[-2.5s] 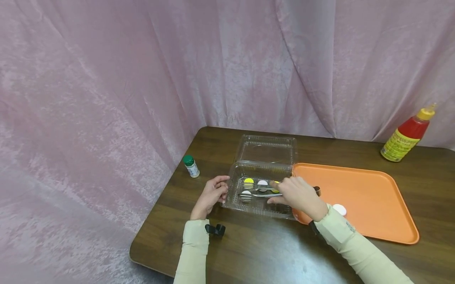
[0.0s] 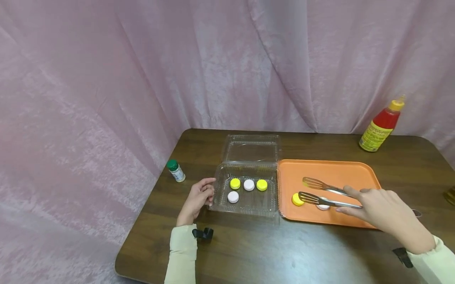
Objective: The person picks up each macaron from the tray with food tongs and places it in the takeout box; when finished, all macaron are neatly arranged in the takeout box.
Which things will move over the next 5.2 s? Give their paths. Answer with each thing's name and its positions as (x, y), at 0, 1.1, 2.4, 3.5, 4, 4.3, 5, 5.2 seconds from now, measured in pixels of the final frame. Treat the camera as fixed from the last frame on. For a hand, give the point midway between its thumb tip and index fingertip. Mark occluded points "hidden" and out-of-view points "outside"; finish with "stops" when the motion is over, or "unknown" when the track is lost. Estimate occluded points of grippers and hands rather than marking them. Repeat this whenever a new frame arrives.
metal food tongs: (348, 199) (369, 209) (357, 193) (311, 179) (290, 183) (284, 187) (279, 188) (280, 188)
white macaron: (323, 205) (323, 205) (311, 189) (270, 184) (255, 191) (250, 195) stops
right hand: (338, 201) (358, 213) (348, 198) (305, 187) (286, 190) (277, 193) (274, 195) (273, 194)

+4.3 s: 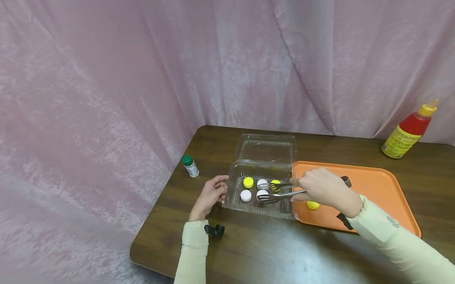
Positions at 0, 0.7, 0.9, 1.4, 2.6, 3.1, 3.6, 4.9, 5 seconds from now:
metal food tongs: (299, 189) (293, 190) (294, 190) (306, 190) (345, 198) (356, 203) (358, 205) (354, 205) (354, 206)
right hand: (292, 195) (288, 197) (287, 195) (296, 194) (332, 201) (341, 204) (343, 207) (340, 207) (339, 209)

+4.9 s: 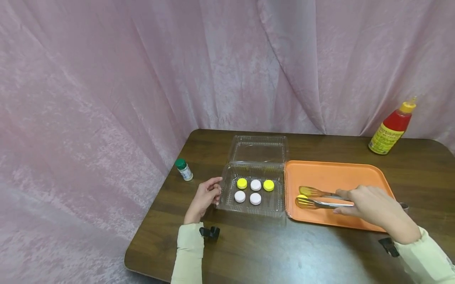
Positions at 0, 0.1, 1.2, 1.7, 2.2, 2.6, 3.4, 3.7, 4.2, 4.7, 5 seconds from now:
metal food tongs: (344, 200) (344, 201) (347, 189) (337, 184) (317, 185) (311, 186) (302, 188) (299, 190) (299, 190) (301, 190) (303, 188)
yellow macaron: (301, 201) (301, 201) (303, 187) (293, 183) (277, 184) (274, 189) (270, 198) stops
right hand: (331, 203) (330, 205) (333, 194) (327, 191) (306, 190) (301, 192) (296, 197) (293, 198) (293, 198) (293, 198) (293, 194)

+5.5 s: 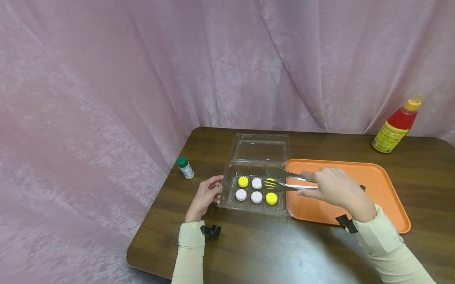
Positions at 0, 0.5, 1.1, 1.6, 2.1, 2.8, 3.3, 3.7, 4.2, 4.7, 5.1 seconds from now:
metal food tongs: (308, 182) (316, 175) (340, 162) (346, 160) (363, 155) (402, 170) (417, 182) (429, 190) (437, 198) (437, 203) (438, 207)
right hand: (296, 185) (304, 176) (329, 164) (338, 162) (356, 159) (395, 177) (411, 188) (419, 196) (427, 201) (424, 208) (423, 210)

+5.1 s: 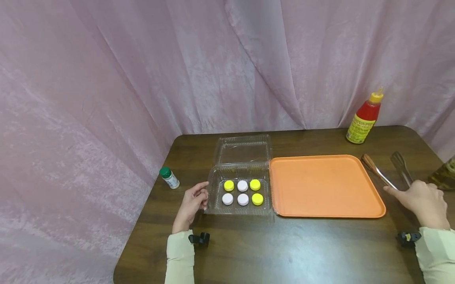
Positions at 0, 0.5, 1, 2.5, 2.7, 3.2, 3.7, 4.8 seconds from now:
right hand: (394, 194) (393, 195) (401, 178) (304, 140) (285, 142) (266, 154) (265, 153) (271, 151)

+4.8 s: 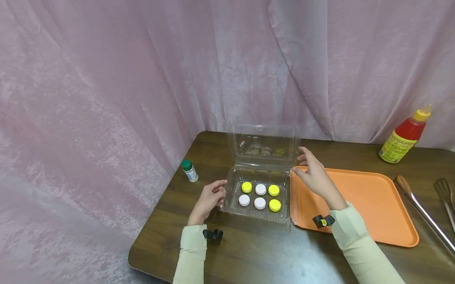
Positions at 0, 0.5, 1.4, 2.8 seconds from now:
clear plastic hinged takeout box: (261, 174) (259, 182) (259, 191) hidden
right hand: (294, 157) (295, 168) (294, 194) unknown

